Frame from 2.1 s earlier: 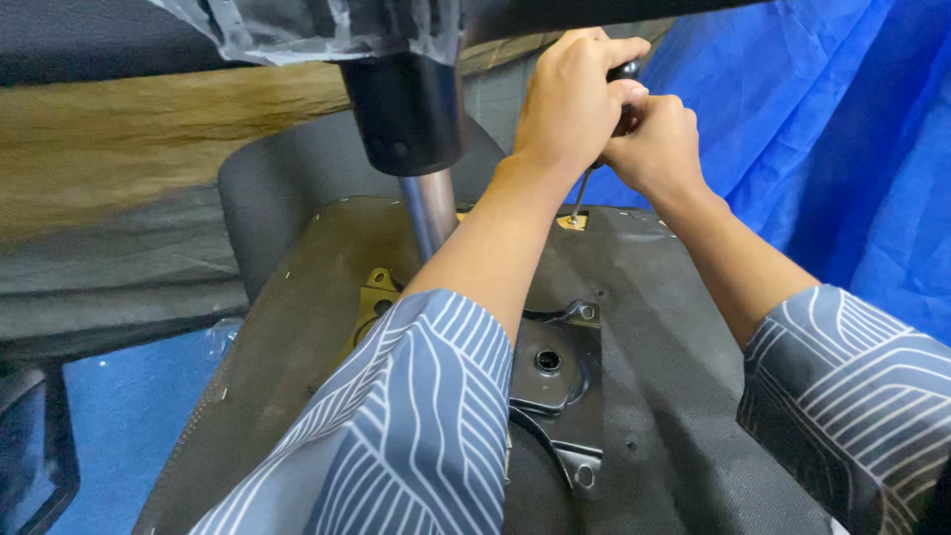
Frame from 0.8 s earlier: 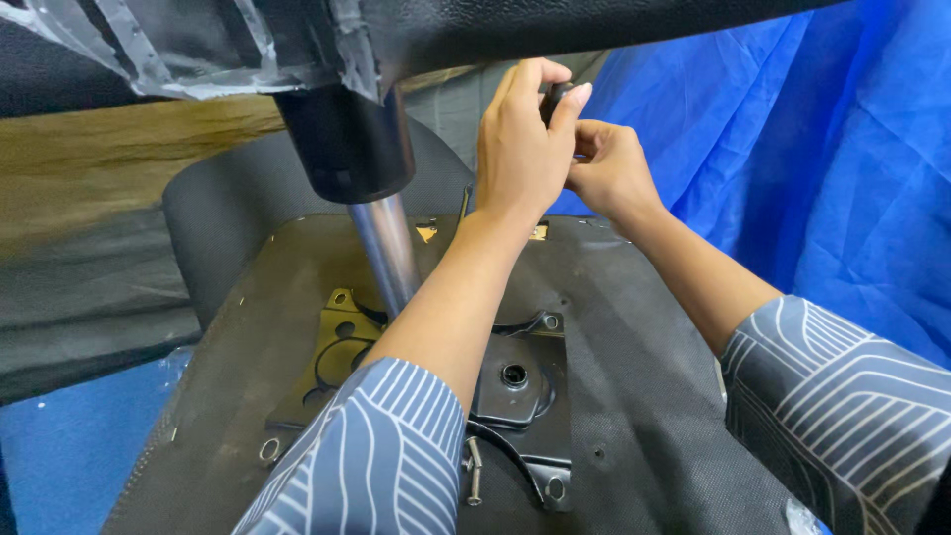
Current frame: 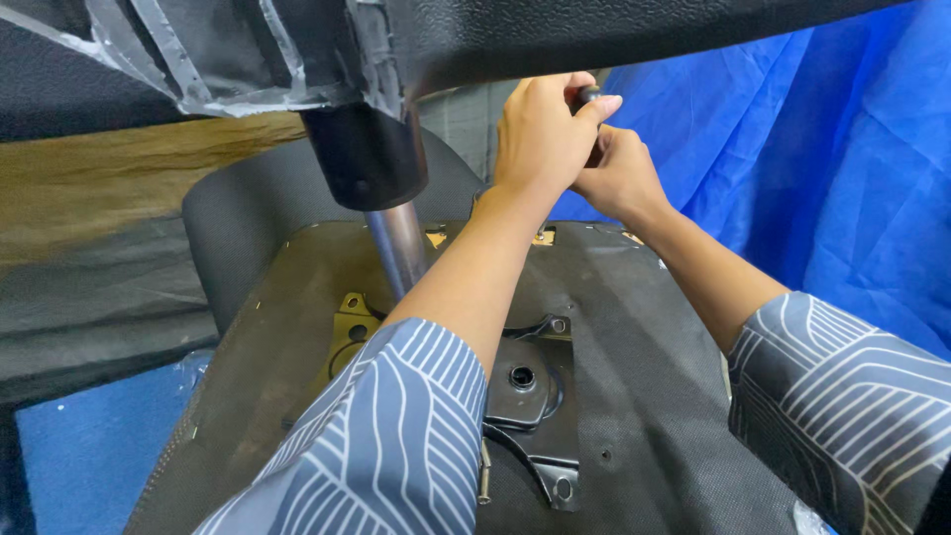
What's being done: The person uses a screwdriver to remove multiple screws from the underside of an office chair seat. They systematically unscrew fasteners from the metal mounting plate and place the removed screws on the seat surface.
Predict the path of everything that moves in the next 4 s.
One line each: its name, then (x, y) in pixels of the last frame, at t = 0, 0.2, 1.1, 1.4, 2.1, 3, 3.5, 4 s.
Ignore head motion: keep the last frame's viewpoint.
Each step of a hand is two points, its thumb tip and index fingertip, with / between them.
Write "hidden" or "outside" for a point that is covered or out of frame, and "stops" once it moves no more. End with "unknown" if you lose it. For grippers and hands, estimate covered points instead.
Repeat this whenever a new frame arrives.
black-handled screwdriver: (590, 137) (591, 121) (590, 130) (588, 125) (584, 137) (554, 132) (587, 139) (580, 145)
left hand: (614, 102)/(584, 83) (625, 106)/(587, 93) (627, 137)/(589, 100) (620, 123)/(623, 75) (621, 113)/(613, 97) (600, 141)/(559, 112) (547, 249)/(526, 224) (555, 271)/(531, 230)
right hand: (556, 166)/(570, 163) (560, 161)/(570, 159) (567, 165)/(572, 153) (567, 167)/(579, 141) (560, 181)/(562, 165) (542, 175)/(534, 143) (574, 144)/(582, 125) (564, 156)/(575, 139)

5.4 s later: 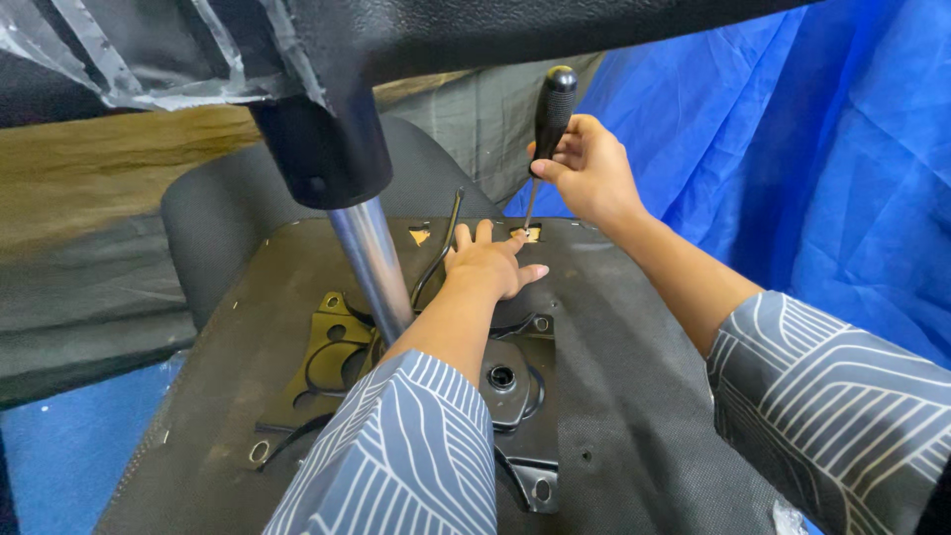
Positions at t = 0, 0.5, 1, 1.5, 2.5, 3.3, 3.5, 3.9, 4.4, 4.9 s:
black-handled screwdriver: (547, 137) (574, 137) (576, 136) (554, 122) (582, 157) (577, 135) (571, 141) (530, 135) (569, 139) (573, 137)
left hand: (547, 274)/(524, 235) (540, 192)/(518, 135) (593, 111)/(582, 45) (585, 97)/(571, 47) (603, 143)/(600, 121) (522, 212)/(501, 187) (535, 261)/(517, 222) (540, 265)/(516, 227) stops
right hand: (537, 167)/(549, 132) (550, 165)/(564, 151) (551, 165)/(543, 144) (545, 171)/(543, 147) (554, 175)/(560, 158) (550, 144)/(564, 136) (543, 153)/(557, 143) (522, 160)/(531, 134) (537, 162)/(558, 145) (543, 146)/(559, 141)

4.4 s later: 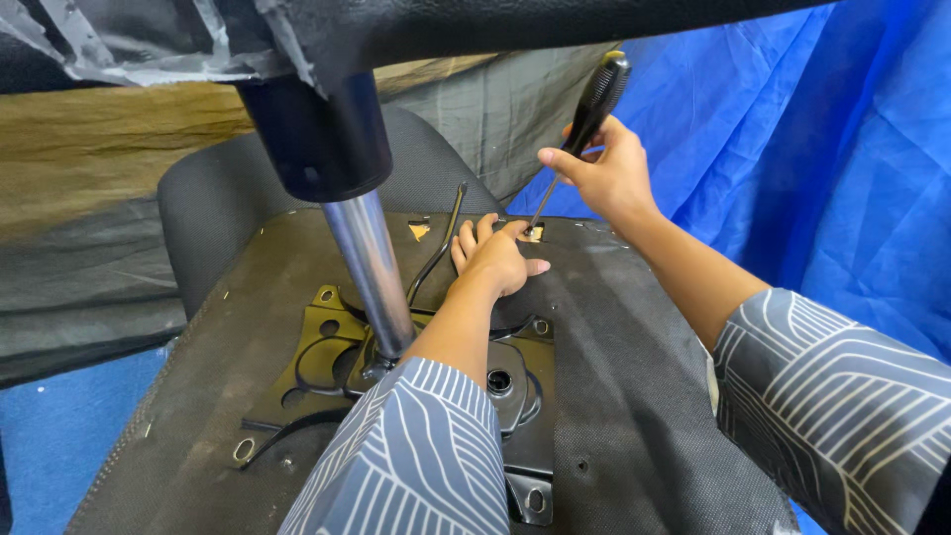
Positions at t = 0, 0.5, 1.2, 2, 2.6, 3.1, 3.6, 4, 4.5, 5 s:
black-handled screwdriver: (581, 134) (586, 132) (591, 137) (556, 136) (566, 133) (565, 132) (587, 126) (576, 130) (565, 126) (549, 117)
left hand: (548, 270)/(524, 227) (547, 267)/(521, 224) (545, 267)/(522, 222) (547, 266)/(520, 224) (543, 261)/(519, 221) (543, 260)/(516, 218) (516, 223)/(516, 205) (519, 222)/(513, 212) (522, 224)/(521, 211) (518, 216)/(523, 208)
right hand: (547, 156)/(570, 140) (554, 140)/(570, 135) (566, 143)/(579, 139) (528, 163)/(540, 140) (537, 139)/(555, 124) (544, 149)/(555, 110) (567, 144)/(572, 125) (546, 148)/(563, 132) (535, 144)/(563, 115) (531, 141)/(540, 118)

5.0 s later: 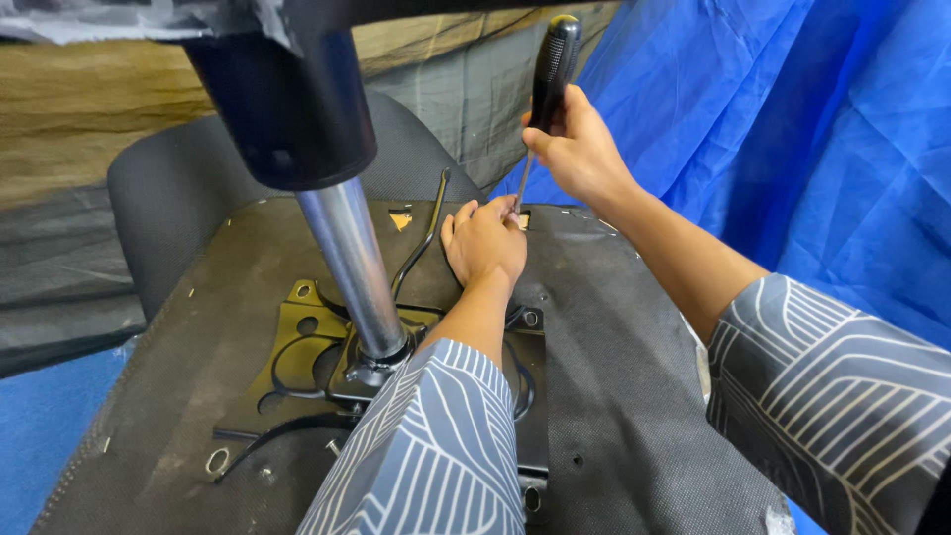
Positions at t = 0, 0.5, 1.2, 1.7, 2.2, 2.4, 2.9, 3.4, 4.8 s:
black-handled screwdriver: (544, 107) (547, 110) (553, 111) (553, 114) (568, 116) (556, 121) (559, 124) (549, 128) (547, 117)
left hand: (510, 212)/(515, 204) (520, 216)/(515, 205) (525, 203)/(524, 194) (528, 195)/(523, 191) (528, 197)/(527, 185) (514, 197)/(524, 195) (526, 203)/(520, 194) (518, 202)/(520, 196) (512, 215)/(523, 199)
right hand: (525, 132)/(535, 108) (532, 127)/(541, 101) (534, 131)/(544, 107) (536, 133)/(543, 111) (547, 142)/(560, 122) (540, 144)/(545, 111) (544, 142)/(548, 116) (514, 140)/(538, 123) (527, 148)/(535, 118)

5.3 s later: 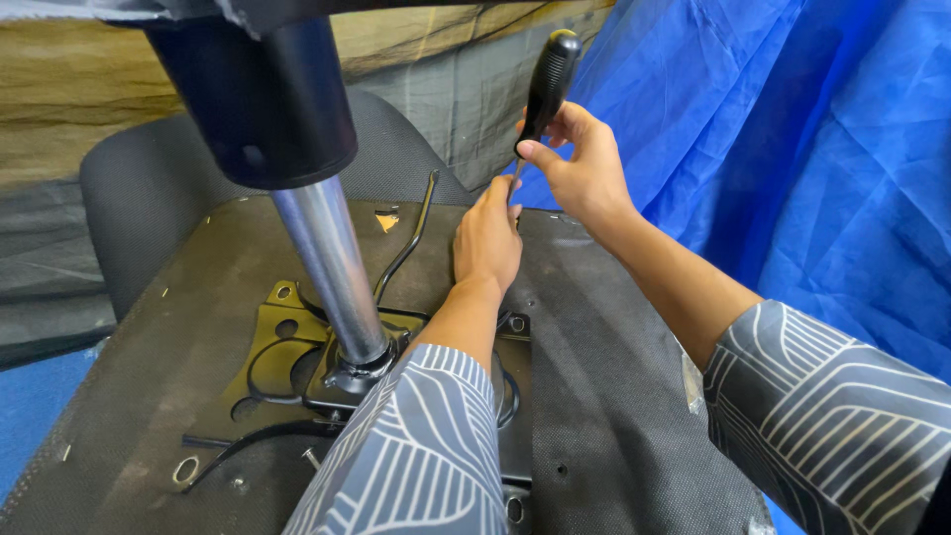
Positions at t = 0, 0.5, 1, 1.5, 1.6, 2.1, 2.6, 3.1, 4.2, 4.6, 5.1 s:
black-handled screwdriver: (536, 119) (558, 126) (547, 132) (531, 117) (534, 113) (500, 113) (529, 112) (551, 107) (560, 122) (566, 120) (539, 114)
left hand: (515, 200)/(512, 181) (507, 205)/(514, 200) (512, 198)/(511, 194) (506, 217)/(508, 198) (501, 228)/(511, 200) (501, 215)/(503, 205) (514, 223)/(498, 214) (508, 217)/(501, 202) (515, 221)/(498, 213) (516, 220)/(502, 201) (513, 222)/(495, 209)
right hand: (520, 148)/(526, 117) (527, 149)/(540, 129) (519, 174)/(513, 127) (516, 134)/(518, 118) (515, 121)/(515, 114) (494, 131)/(504, 122) (496, 137)/(514, 127) (532, 116)/(556, 108) (535, 136)/(554, 104) (534, 111)/(564, 93) (526, 131)/(555, 84)

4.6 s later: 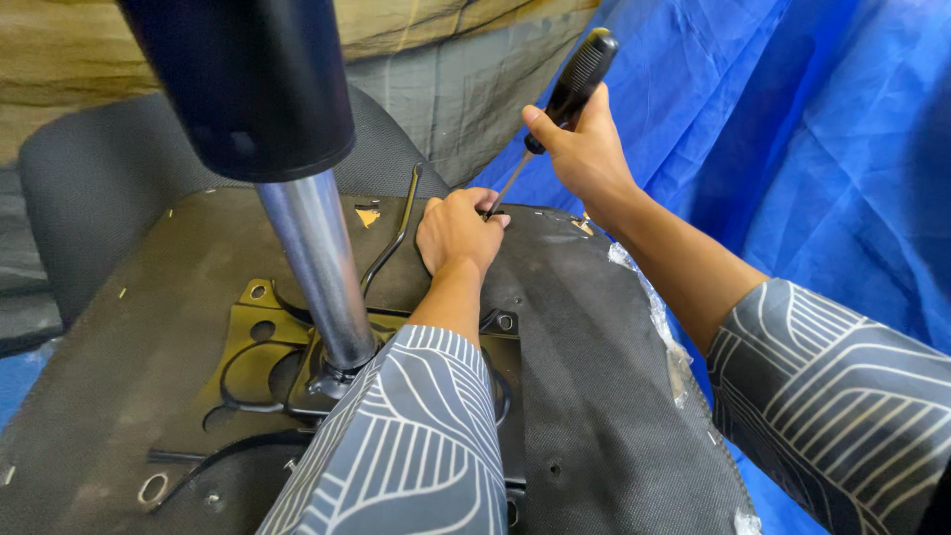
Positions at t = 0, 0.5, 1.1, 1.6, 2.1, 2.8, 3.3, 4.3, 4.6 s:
black-handled screwdriver: (557, 116) (530, 110) (534, 114) (535, 116) (542, 119) (537, 118) (544, 118) (532, 102) (549, 119)
left hand: (504, 217)/(490, 197) (501, 219)/(483, 206) (488, 218)/(485, 204) (491, 219)/(488, 204) (494, 218)/(475, 211) (491, 216)/(485, 200) (497, 215)/(479, 208) (501, 214)/(490, 206) (507, 218)/(490, 212)
right hand: (525, 106)/(555, 89) (516, 127)/(546, 79) (511, 137)/(532, 104) (501, 129)/(530, 103) (517, 138)/(545, 98) (511, 139)/(527, 112) (511, 127)/(535, 110) (513, 132)/(533, 112) (516, 130)/(544, 111)

